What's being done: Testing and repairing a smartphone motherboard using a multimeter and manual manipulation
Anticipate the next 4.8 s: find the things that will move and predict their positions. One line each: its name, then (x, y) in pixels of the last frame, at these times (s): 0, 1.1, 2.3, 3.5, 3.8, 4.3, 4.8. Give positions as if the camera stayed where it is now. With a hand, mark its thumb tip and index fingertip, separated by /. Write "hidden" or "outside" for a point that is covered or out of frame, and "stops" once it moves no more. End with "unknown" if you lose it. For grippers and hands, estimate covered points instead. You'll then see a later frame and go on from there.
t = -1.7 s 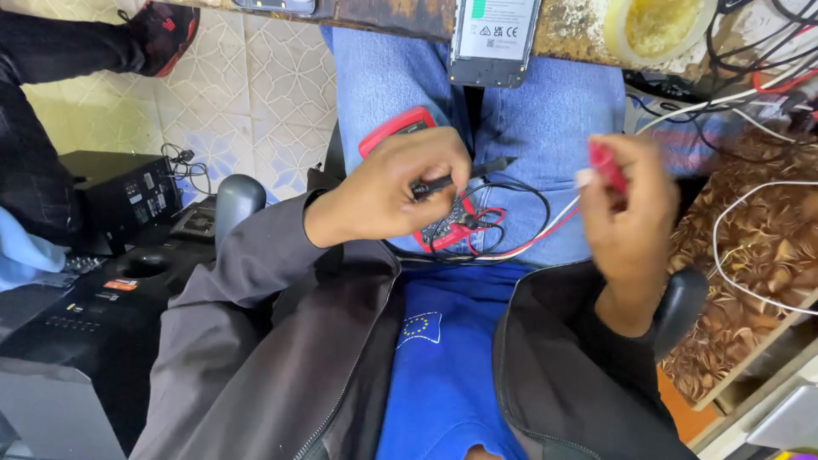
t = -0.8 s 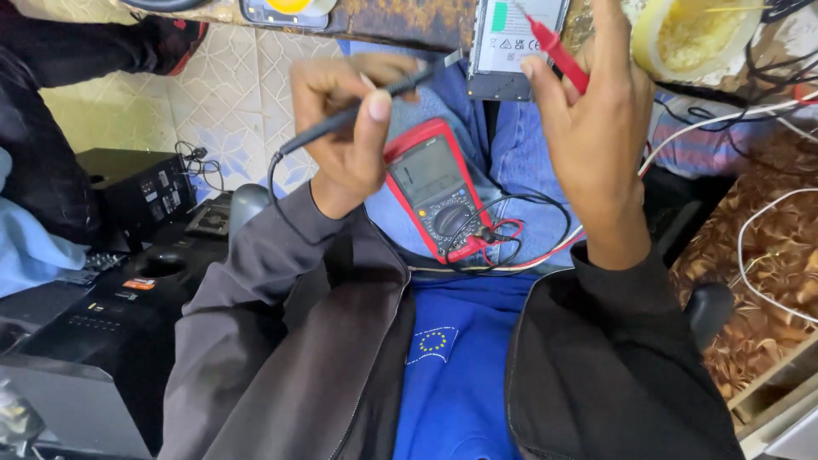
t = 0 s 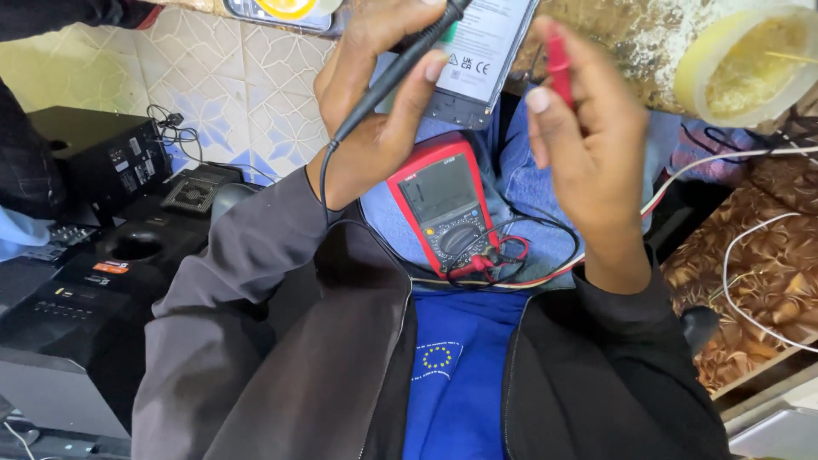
black multimeter probe: (396, 72) (428, 52) (423, 67) (427, 83) (432, 81) (436, 75) (440, 77)
red multimeter probe: (557, 64) outside (576, 13) (573, 18) (574, 19) (580, 13) (704, 65)
opened smartphone: (479, 54) (496, 5) outside outside outside outside outside
left hand: (433, 60)/(430, 11) (465, 40)/outside (458, 59)/(474, 15) (469, 70)/(506, 8) (469, 66)/(510, 4) (475, 60)/outside (481, 57)/outside
right hand: (536, 88)/(542, 26) outside outside (537, 10)/outside (530, 10)/outside (539, 12)/outside (740, 46)/(711, 69)

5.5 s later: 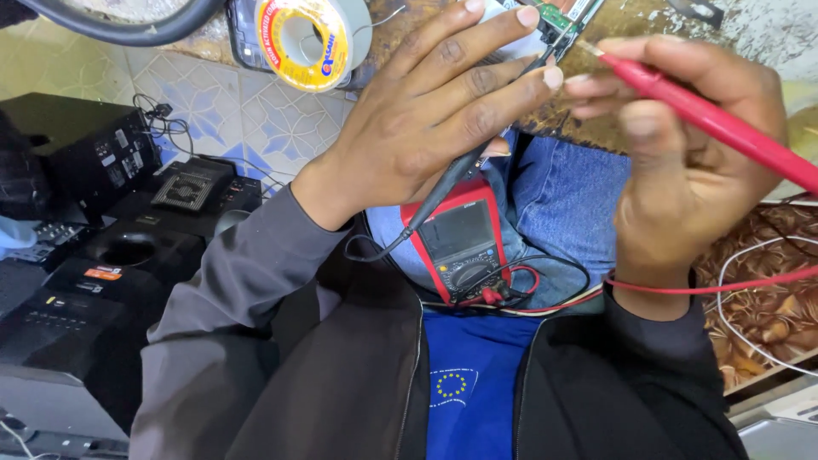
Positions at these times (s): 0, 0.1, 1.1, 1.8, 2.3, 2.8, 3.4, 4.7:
black multimeter probe: (461, 166) (461, 167) (463, 170) (463, 170) (464, 170) (473, 159) (468, 128) (442, 145)
red multimeter probe: (709, 118) (701, 125) (709, 118) (702, 122) (701, 121) (710, 130) (706, 123) (721, 134)
opened smartphone: (524, 49) (522, 48) (516, 57) (517, 56) (516, 57) (522, 70) (522, 96) (516, 90)
left hand: (492, 125)/(549, 80) (498, 132)/(551, 80) (501, 145)/(550, 85) (506, 147)/(549, 82) (507, 145)/(549, 86) (506, 157)/(555, 74) (527, 101)/(562, 25) (485, 149)/(534, 66)
right hand: (643, 101)/(672, 51) (612, 87)/(651, 64) (583, 79)/(603, 77) (580, 81)/(599, 78) (577, 77)/(595, 73) (578, 75)/(598, 73) (578, 71)/(596, 67) (597, 79)/(613, 73)

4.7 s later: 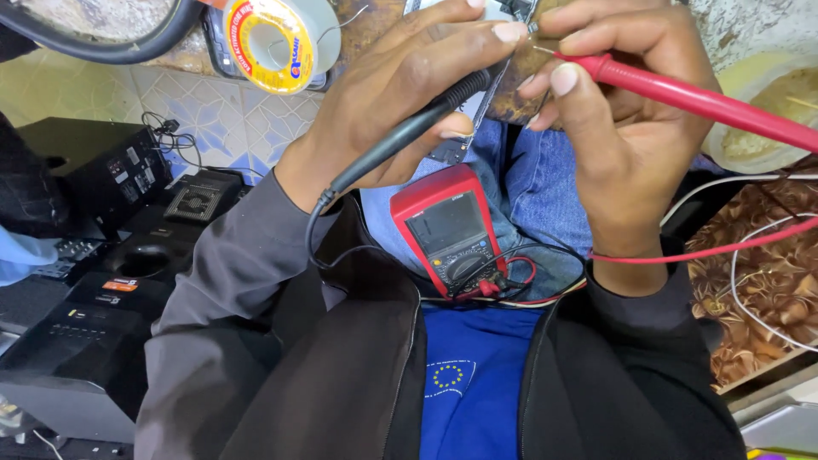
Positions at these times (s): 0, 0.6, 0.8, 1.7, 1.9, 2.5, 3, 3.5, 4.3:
black multimeter probe: (412, 130) (399, 129) (406, 137) (405, 143) (405, 135) (409, 134) (423, 137) (429, 132) (432, 134)
red multimeter probe: (690, 98) (622, 176) (608, 182) (661, 137) (641, 110) (662, 95) (660, 99) (657, 101) (663, 81)
opened smartphone: (479, 70) (469, 71) (471, 71) (461, 80) (464, 78) (469, 77) (482, 62) (490, 58) (491, 60)
left hand: (453, 131)/(497, 45) (440, 127)/(490, 46) (449, 131)/(502, 59) (453, 129)/(485, 47) (450, 124)/(485, 41) (467, 113)/(485, 60) (477, 80)/(480, 66) (480, 77)/(485, 55) (487, 77)/(485, 55)
right hand: (561, 52)/(579, 46) (553, 80)/(522, 68) (545, 82)/(516, 69) (562, 56)/(538, 45) (533, 48)/(556, 34) (531, 37)/(545, 33) (532, 39)/(550, 37) (531, 42)/(544, 40) (542, 17)/(555, 12)

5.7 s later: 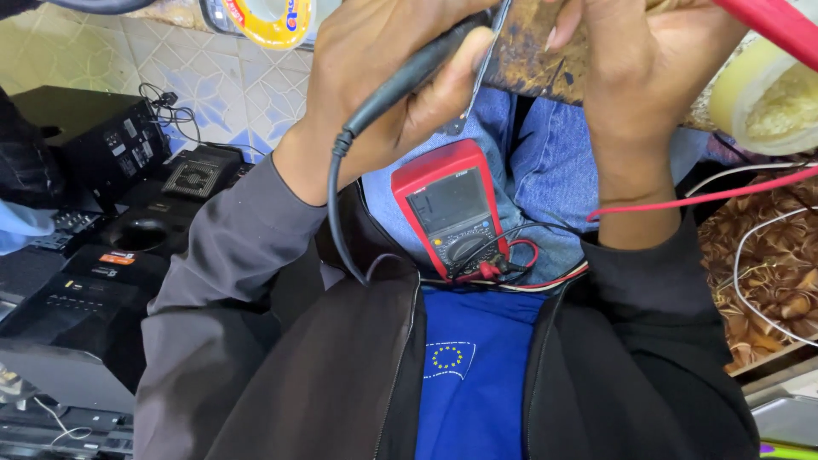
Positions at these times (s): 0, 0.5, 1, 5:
black multimeter probe: (409, 74) (384, 177) (480, 215) (379, 103)
red multimeter probe: hidden (748, 224) (470, 310) (615, 135)
opened smartphone: (486, 57) hidden hidden (456, 95)
red digital multimeter: (451, 211) (451, 211) (452, 247) (443, 216)
left hand: (476, 41)/outside (448, 144)/(475, 142) (536, 213)/(539, 186) (432, 92)/(445, 48)

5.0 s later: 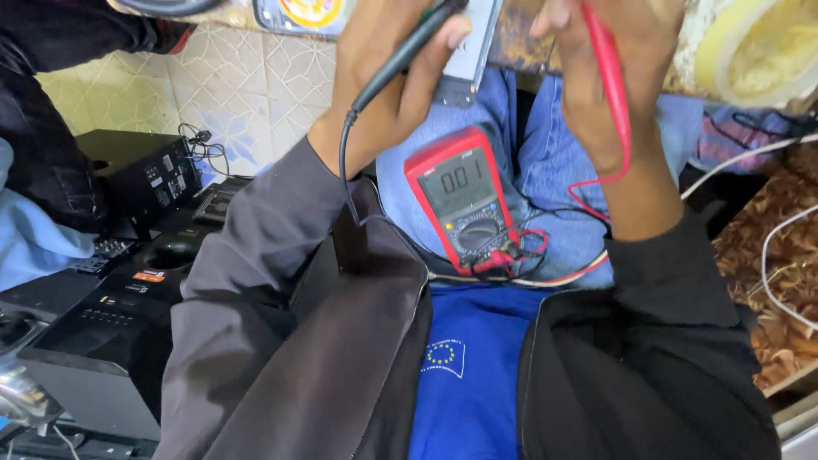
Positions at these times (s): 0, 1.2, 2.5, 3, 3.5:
black multimeter probe: (404, 56) (407, 40) (411, 24) (415, 17) (416, 12)
red multimeter probe: (608, 70) (621, 35) (648, 25) (644, 29) (640, 33)
opened smartphone: (468, 45) (474, 21) (475, 21) (474, 26) (475, 31)
left hand: (448, 38)/(457, 9) (454, 20)/outside (465, 13)/outside outside outside
right hand: (561, 8)/(533, 24) outside/(542, 5) outside/(549, 9) outside/(548, 12) outside/(547, 12)

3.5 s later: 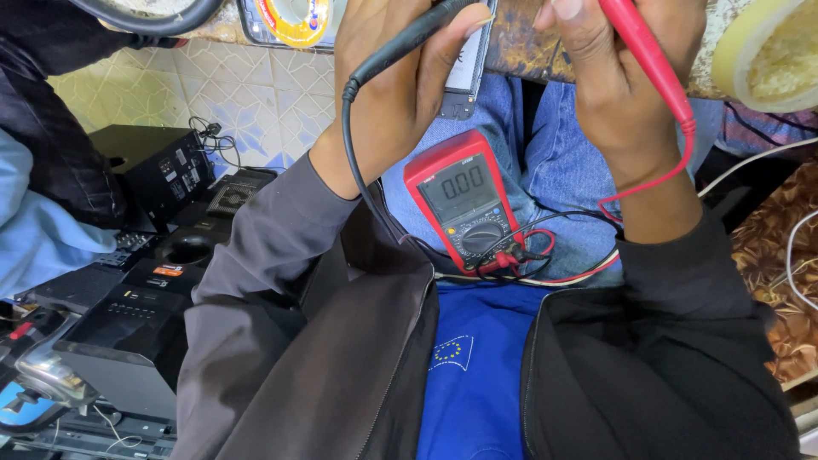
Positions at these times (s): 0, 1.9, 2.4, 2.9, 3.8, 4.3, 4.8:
black multimeter probe: (406, 38) (393, 46) (381, 52) (372, 57) (377, 58) (383, 59) (381, 97)
red multimeter probe: (645, 54) hidden hidden hidden (694, 75) (704, 73) (720, 71)
opened smartphone: (469, 54) (472, 72) stops

